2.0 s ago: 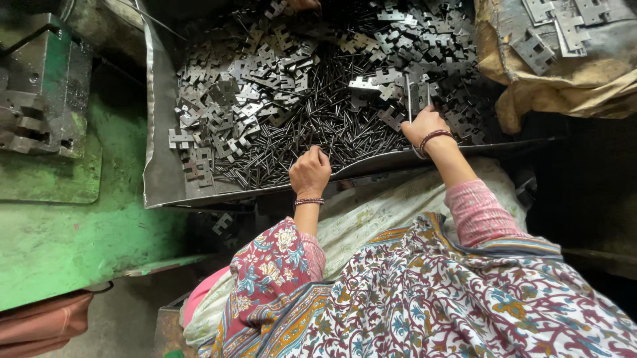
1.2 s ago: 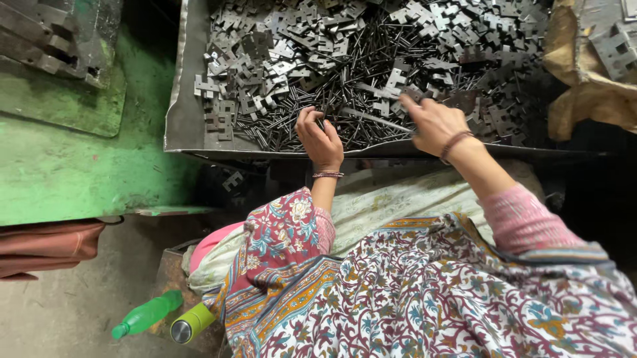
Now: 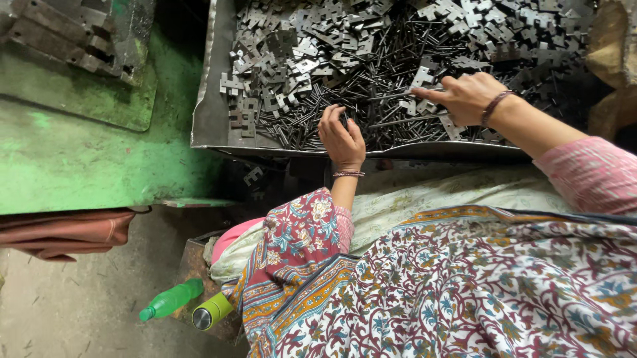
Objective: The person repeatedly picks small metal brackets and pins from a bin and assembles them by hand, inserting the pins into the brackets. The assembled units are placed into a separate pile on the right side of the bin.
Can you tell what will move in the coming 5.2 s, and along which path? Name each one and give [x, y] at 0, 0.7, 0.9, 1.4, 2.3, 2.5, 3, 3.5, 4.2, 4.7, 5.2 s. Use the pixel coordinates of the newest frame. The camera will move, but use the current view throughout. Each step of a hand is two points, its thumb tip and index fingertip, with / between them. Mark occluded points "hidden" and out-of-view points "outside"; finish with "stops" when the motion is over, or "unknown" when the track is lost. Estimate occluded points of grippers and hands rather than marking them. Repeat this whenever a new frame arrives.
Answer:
U-shaped metal wire: [408, 105] [421, 79] [382, 98] [262, 139] [204, 130] [189, 127] [196, 133] [189, 145] stops
notched steel hinge bracket: hidden hidden hidden hidden hidden hidden hidden hidden hidden [311, 94] [327, 93]
left hand: [351, 119]/[341, 108] [349, 115]/[342, 104] [342, 123]/[337, 113] [335, 196]/[330, 196] [228, 126]/[174, 130] [211, 116]/[166, 106] [176, 133]/[142, 133] [245, 90]/[244, 78] [308, 80]/[307, 72] [306, 108]/[302, 96] [317, 93]/[316, 89]
right hand: [452, 110]/[411, 90] [459, 110]/[446, 67] [412, 125]/[404, 89] [289, 149]/[276, 123] [354, 143]/[340, 131] [407, 144]/[394, 131] [433, 123]/[430, 116] [442, 124]/[440, 120] [437, 135]/[437, 132] stops

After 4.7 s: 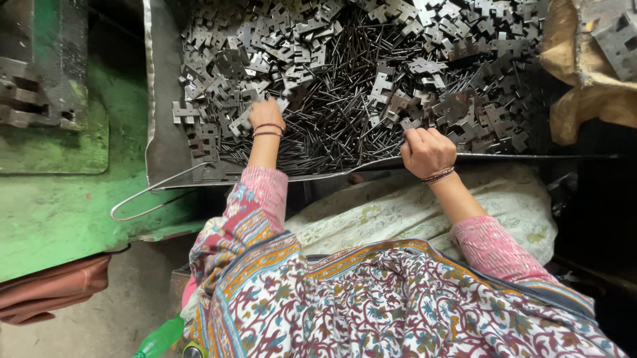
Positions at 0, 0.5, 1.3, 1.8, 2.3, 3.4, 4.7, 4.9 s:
notched steel hinge bracket: [280, 104] [294, 103] hidden hidden hidden [356, 123] [349, 111] [350, 107]
notched steel hinge bracket: hidden hidden hidden hidden hidden [443, 89] [437, 99] [413, 104]
left hand: [277, 120]/[270, 108] [283, 106]/[282, 101] [311, 117]/[317, 107] [329, 77]/[339, 71] [344, 97]/[344, 99] [352, 108]/[350, 103] [362, 113]/[356, 108] [362, 113]/[356, 104]
right hand: [407, 138]/[408, 136] [406, 135]/[410, 135] [413, 135]/[417, 138] [413, 135]/[418, 138] [415, 134]/[419, 136] [443, 101]/[456, 81] [448, 104]/[451, 99] [420, 114]/[419, 102]

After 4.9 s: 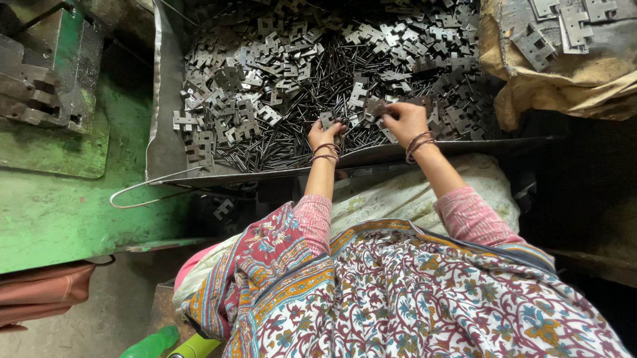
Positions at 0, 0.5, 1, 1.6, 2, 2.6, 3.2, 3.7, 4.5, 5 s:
notched steel hinge bracket: [328, 120] [336, 130] [329, 116] [330, 119] [354, 104] outside hidden hidden hidden hidden
notched steel hinge bracket: [378, 107] [341, 119] [332, 115] [334, 119] [362, 110] outside hidden hidden hidden hidden
left hand: [339, 125]/[334, 118] [328, 120]/[334, 116] [327, 118]/[334, 116] [330, 120]/[334, 115] [328, 117]/[337, 110] [345, 116]/[351, 113] [342, 115]/[349, 112] [289, 128]/[291, 125] [265, 127]/[252, 114] [330, 129]/[339, 125]
right hand: [385, 114]/[384, 106] [351, 123]/[351, 115] [333, 129]/[332, 121] [337, 133]/[335, 117] [360, 116]/[359, 101] [516, 8]/outside [485, 39]/[488, 21] [398, 128]/[400, 131] stops

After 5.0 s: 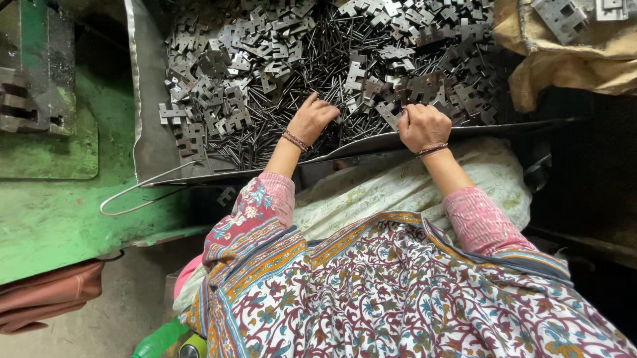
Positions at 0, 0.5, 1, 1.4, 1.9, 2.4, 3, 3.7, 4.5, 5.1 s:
notched steel hinge bracket: hidden hidden [336, 121] [337, 126] [318, 111] [328, 113] [329, 117] [331, 116] [335, 115] [340, 121]
notched steel hinge bracket: hidden hidden hidden hidden hidden hidden [412, 90] [387, 104] [332, 121] [347, 118]
left hand: [327, 116]/[338, 110] [330, 118]/[330, 118] [329, 123]/[331, 122] [328, 129]/[328, 128] [331, 117]/[326, 108] [340, 112]/[334, 105] [345, 118]/[332, 102] [344, 115]/[334, 104] [320, 102]/[336, 107] [319, 106]/[333, 105]
right hand: [405, 112]/[409, 116] [408, 112]/[408, 113] [423, 101]/[427, 87] [422, 104]/[424, 85] [427, 99]/[432, 81] [430, 92]/[430, 91] [426, 90]/[431, 87] [388, 94]/[390, 94] [341, 133]/[340, 131] [347, 105]/[333, 105]

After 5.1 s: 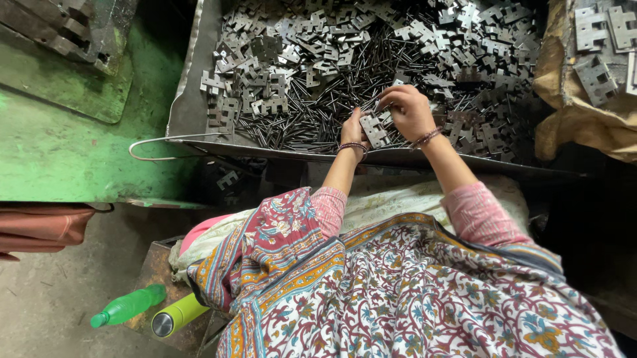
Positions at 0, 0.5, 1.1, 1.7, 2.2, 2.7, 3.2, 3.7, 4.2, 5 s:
notched steel hinge bracket: [371, 130] [371, 121] [393, 120] hidden hidden hidden hidden hidden hidden hidden
notched steel hinge bracket: [379, 129] [375, 123] [399, 126] hidden hidden hidden hidden hidden hidden hidden
notched steel hinge bracket: hidden hidden hidden hidden hidden hidden [254, 109] [258, 110] [292, 123] hidden
left hand: [357, 111]/[369, 114] [371, 119]/[373, 109] [368, 114]/[375, 109] [403, 121]/[399, 120] [390, 118]/[388, 118] [289, 100]/[281, 101] [284, 100]/[272, 98] [285, 109]/[273, 112] [289, 115]/[281, 112] [299, 123]/[302, 121]
right hand: [393, 112]/[381, 109] [378, 140]/[380, 119] [399, 130]/[401, 113] unknown

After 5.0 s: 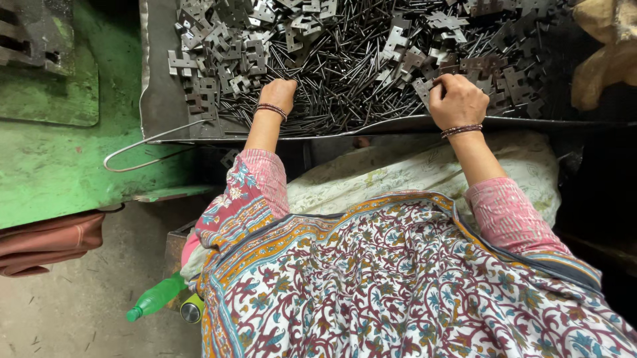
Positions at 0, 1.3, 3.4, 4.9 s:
notched steel hinge bracket: hidden [338, 55] [340, 62] [345, 66]
left hand: [287, 92]/[290, 89] [345, 65]/[345, 56] [350, 66]/[346, 56] [345, 70]/[348, 66]
right hand: [440, 82]/[438, 83] outside/[329, 351] unknown

